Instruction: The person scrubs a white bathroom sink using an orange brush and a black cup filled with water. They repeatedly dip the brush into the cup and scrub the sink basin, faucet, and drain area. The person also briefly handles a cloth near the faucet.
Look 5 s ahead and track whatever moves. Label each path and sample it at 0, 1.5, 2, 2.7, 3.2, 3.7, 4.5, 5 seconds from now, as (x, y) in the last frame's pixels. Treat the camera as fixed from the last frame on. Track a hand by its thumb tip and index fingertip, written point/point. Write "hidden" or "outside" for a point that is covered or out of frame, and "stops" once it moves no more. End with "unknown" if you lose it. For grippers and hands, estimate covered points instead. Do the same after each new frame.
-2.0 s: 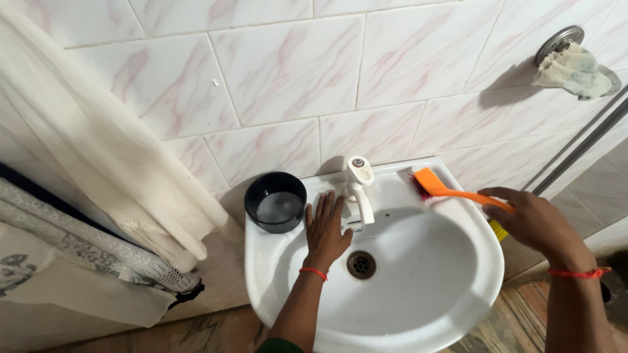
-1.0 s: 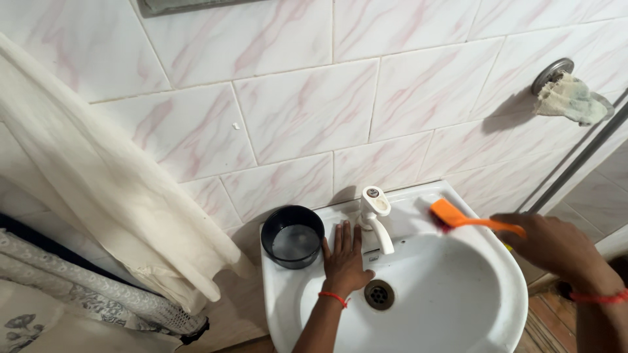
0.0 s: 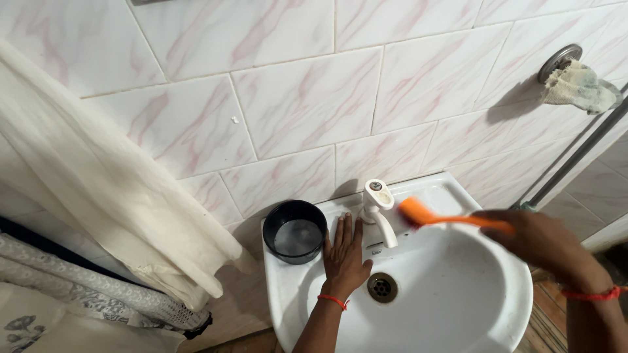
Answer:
orange scrub brush: (452, 220) (440, 219) (500, 214) (483, 250) (453, 257) (467, 258) (482, 252) (459, 256)
right hand: (481, 235)/(476, 221) (467, 240)/(459, 218) (530, 230)/(529, 216) (525, 274)/(502, 256) (492, 270)/(468, 253) (497, 271)/(473, 255) (513, 278)/(493, 252) (505, 280)/(483, 258)

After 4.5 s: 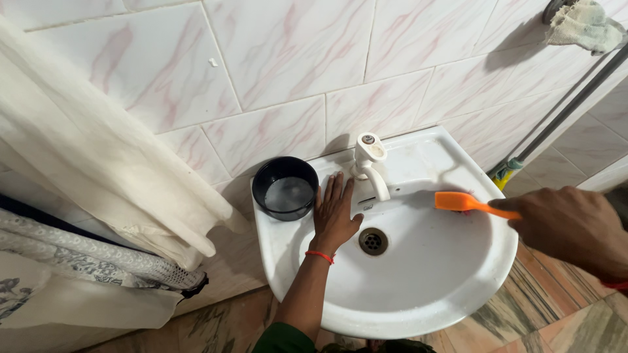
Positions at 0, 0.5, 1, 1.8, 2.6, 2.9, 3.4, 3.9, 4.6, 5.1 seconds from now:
orange scrub brush: (477, 205) (453, 210) (452, 216) (439, 213) (434, 205) (466, 202) (436, 208) (417, 209) (432, 210) (436, 209)
right hand: (506, 228)/(487, 204) (498, 231)/(477, 211) (492, 231)/(466, 213) (471, 224)/(450, 209) (463, 200)/(453, 187) (475, 191)/(493, 174) (451, 196)/(464, 181) (439, 209)/(449, 198) (456, 212)/(467, 207) (453, 214)/(464, 207)

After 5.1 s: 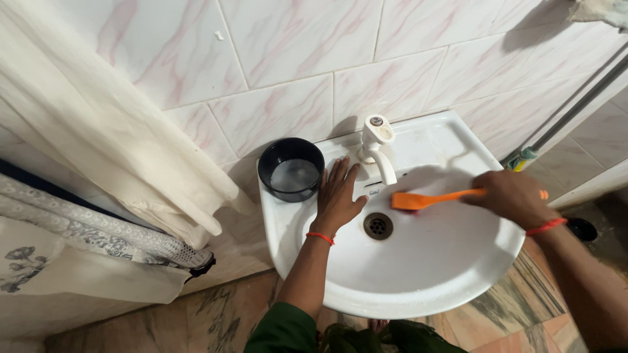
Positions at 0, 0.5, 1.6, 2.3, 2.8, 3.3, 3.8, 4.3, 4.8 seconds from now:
orange scrub brush: (444, 197) (443, 199) (413, 216) (411, 231) (410, 231) (415, 230) (457, 220) (448, 223) (445, 218)
left hand: (366, 198)/(356, 164) (365, 198)/(356, 164) (356, 213)/(349, 172) (358, 211)/(353, 173) (358, 212)/(352, 173) (356, 210)/(351, 173) (352, 210)/(351, 171) stops
right hand: (461, 203)/(473, 196) (463, 203)/(475, 199) (437, 229)/(434, 218) (437, 245)/(438, 237) (433, 246)/(434, 237) (438, 248)/(437, 233) (479, 237)/(474, 213) (470, 244)/(465, 225) (466, 236)/(462, 217)

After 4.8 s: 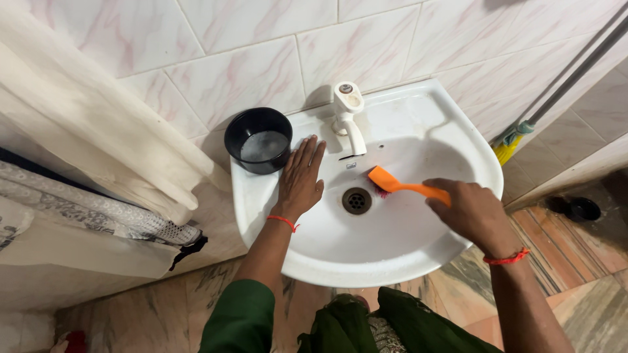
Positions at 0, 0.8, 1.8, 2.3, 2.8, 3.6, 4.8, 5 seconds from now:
orange scrub brush: (409, 187) (390, 192) (389, 198) (397, 190) (393, 203) (435, 170) (427, 195) (441, 182)
right hand: (428, 204)/(427, 186) (411, 205)/(407, 189) (412, 210)/(408, 194) (420, 205)/(418, 189) (416, 213)/(411, 196) (461, 193)/(454, 169) (454, 204)/(447, 187) (468, 191)/(464, 178)

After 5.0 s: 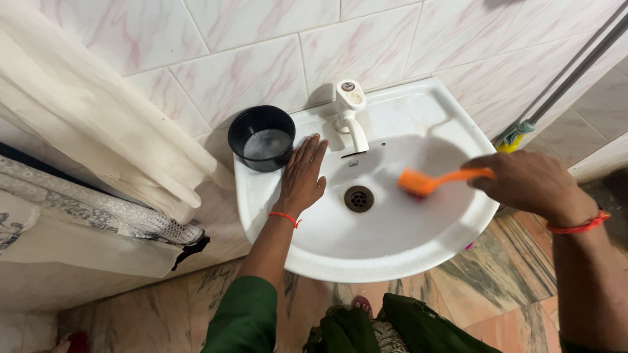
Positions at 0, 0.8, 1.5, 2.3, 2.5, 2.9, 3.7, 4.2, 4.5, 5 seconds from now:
orange scrub brush: (446, 178) (424, 174) (396, 191) (385, 129) (290, 123) (278, 117) (358, 182) (337, 212) (336, 212) (333, 226)
left hand: (321, 178)/(324, 140) (322, 178)/(323, 140) (322, 179)/(321, 139) (288, 152)/(230, 130) (291, 158)/(235, 134) (287, 157)/(233, 134) (286, 162)/(238, 135) (283, 167)/(237, 131) (276, 166)/(224, 131) (262, 162)/(229, 135)
right hand: (473, 187)/(468, 175) (447, 193)/(440, 178) (419, 211)/(411, 191) (433, 156)/(431, 129) (318, 129)/(308, 110) (302, 112)/(296, 99) (385, 190)/(381, 178) (371, 216)/(368, 207) (377, 216)/(374, 212) (362, 237)/(357, 219)

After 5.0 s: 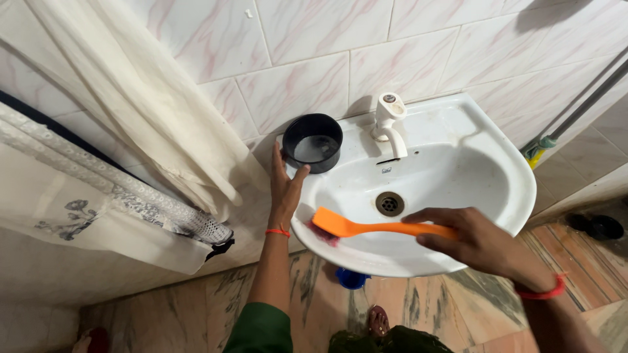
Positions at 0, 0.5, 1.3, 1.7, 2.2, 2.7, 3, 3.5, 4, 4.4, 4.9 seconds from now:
orange scrub brush: (383, 227) (381, 228) (373, 224) (368, 224) (364, 218) (375, 223) (386, 226) (363, 216) (371, 217) (374, 223) (348, 204)
left hand: (308, 166)/(277, 141) (309, 164)/(281, 141) (310, 178)/(284, 147) (308, 181)/(281, 151) (302, 177)/(285, 154) (302, 178)/(284, 154) (301, 179)/(284, 155) (299, 180)/(285, 155) (303, 182)/(285, 157) (298, 180)/(283, 157) (296, 179)/(285, 156)
right hand: (413, 237)/(405, 222) (409, 237)/(395, 215) (406, 231)/(397, 210) (397, 232)/(384, 210) (399, 229)/(389, 206) (402, 231)/(388, 208) (411, 232)/(402, 214) (402, 221)/(393, 200) (400, 223)/(386, 205) (390, 229)/(381, 208) (387, 217)/(383, 198)

